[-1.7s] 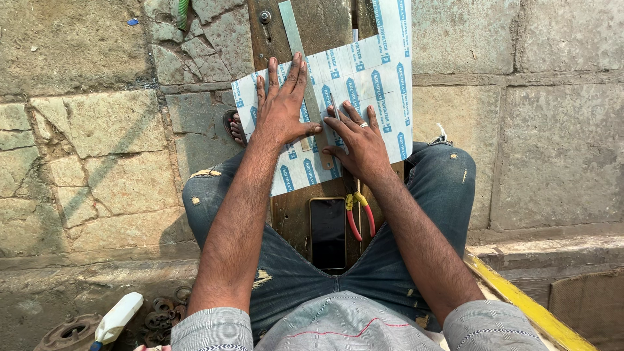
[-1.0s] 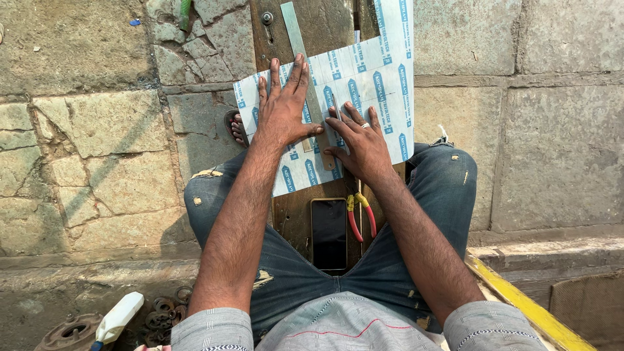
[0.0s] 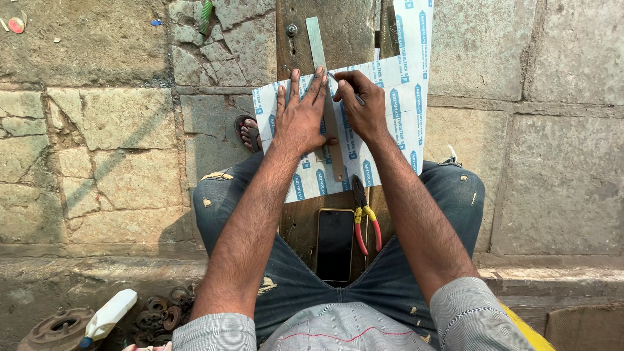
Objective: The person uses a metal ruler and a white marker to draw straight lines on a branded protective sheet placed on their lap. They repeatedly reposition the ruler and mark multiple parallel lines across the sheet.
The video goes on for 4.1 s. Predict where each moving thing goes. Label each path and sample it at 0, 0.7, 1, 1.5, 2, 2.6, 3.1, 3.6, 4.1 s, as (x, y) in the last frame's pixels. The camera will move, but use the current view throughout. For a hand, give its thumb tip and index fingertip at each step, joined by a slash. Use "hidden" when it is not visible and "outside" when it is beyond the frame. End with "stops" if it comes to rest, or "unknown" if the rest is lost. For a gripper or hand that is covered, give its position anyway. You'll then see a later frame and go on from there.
thin pointed marker: (347, 90) (359, 135) (347, 89) (372, 100) (346, 126) stops
right hand: (343, 83)/(337, 80) (355, 129)/(348, 131) (344, 81)/(340, 79) (355, 138)/(365, 104) (338, 168)/(340, 131) (339, 170)/(335, 136) stops

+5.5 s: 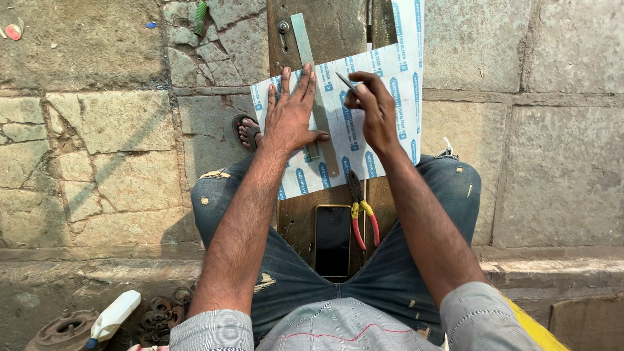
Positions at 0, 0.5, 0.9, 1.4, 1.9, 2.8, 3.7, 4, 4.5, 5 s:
thin pointed marker: (348, 84) (338, 82) (337, 86) (351, 130) (356, 128) (346, 106) (336, 79) (348, 125) (332, 81) (370, 94)
right hand: (363, 89)/(352, 81) (335, 76)/(328, 71) (338, 78)/(330, 80) (347, 124)/(340, 126) (352, 123)/(345, 118) (344, 105)/(342, 98) (332, 75)/(329, 70) (346, 122)/(344, 122) (328, 77)/(326, 73) (352, 137)/(362, 102)

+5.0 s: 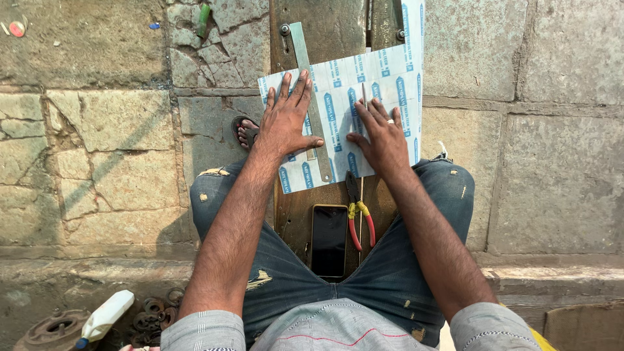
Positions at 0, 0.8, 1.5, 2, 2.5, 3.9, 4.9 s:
thin pointed marker: (365, 98) (363, 96) (365, 96) (365, 97) (365, 97) (347, 87) (341, 80)
right hand: (347, 139)/(357, 105) (336, 154)/(358, 106) (336, 154)/(358, 105) (337, 154)/(358, 106) (336, 154)/(359, 105) (335, 83)/(333, 68) (337, 74)/(335, 75)

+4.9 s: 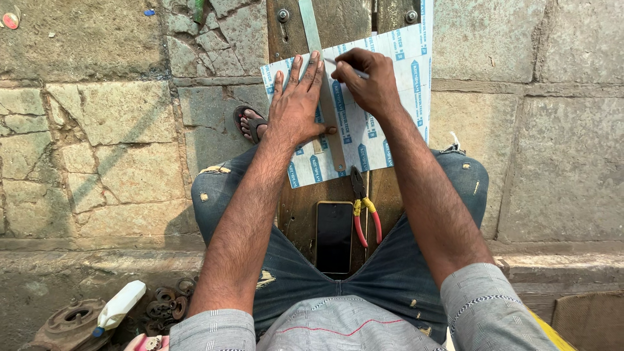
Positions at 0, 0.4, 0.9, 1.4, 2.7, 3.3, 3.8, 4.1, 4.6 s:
metal ruler: (323, 82) (323, 81) (322, 84) (316, 92) stops
thin pointed marker: (346, 68) (356, 116) (356, 65) (368, 95) hidden (366, 96) (367, 96) (367, 96) (374, 96)
right hand: (342, 62)/(340, 62) (351, 112)/(350, 113) (350, 77)/(350, 68) (346, 143)/(357, 104) unknown

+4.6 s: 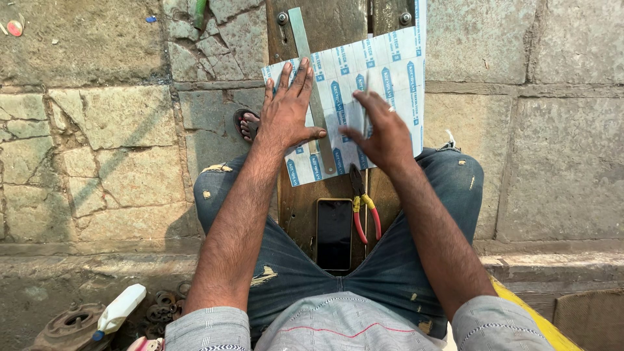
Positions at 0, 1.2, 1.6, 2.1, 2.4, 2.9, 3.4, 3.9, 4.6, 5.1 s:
thin pointed marker: (367, 98) (341, 105) (337, 97) (358, 94) (372, 87) stops
right hand: (341, 137)/(355, 99) (338, 100)/(336, 101) (334, 94)/(333, 92) (342, 139)/(351, 101) (353, 137)/(364, 97) (353, 136)/(365, 99) (353, 136)/(365, 98) (334, 158)/(360, 100) unknown

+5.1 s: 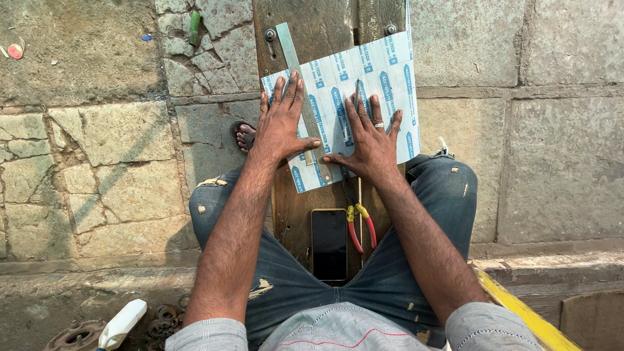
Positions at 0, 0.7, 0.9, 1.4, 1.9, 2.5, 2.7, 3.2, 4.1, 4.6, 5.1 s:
thin pointed marker: (357, 95) (357, 94) (357, 94) (358, 94) (364, 87) (322, 79) (321, 79) (332, 125) (363, 90) (340, 111) (340, 110)
right hand: (324, 165)/(348, 104) (325, 166)/(348, 104) (325, 167)/(349, 103) (325, 165)/(350, 102) (331, 171)/(355, 95) (316, 71)/(313, 68) (311, 74)/(311, 70) (322, 124)/(325, 121) (345, 135)/(355, 100) (326, 163)/(331, 120) (327, 162)/(332, 120)

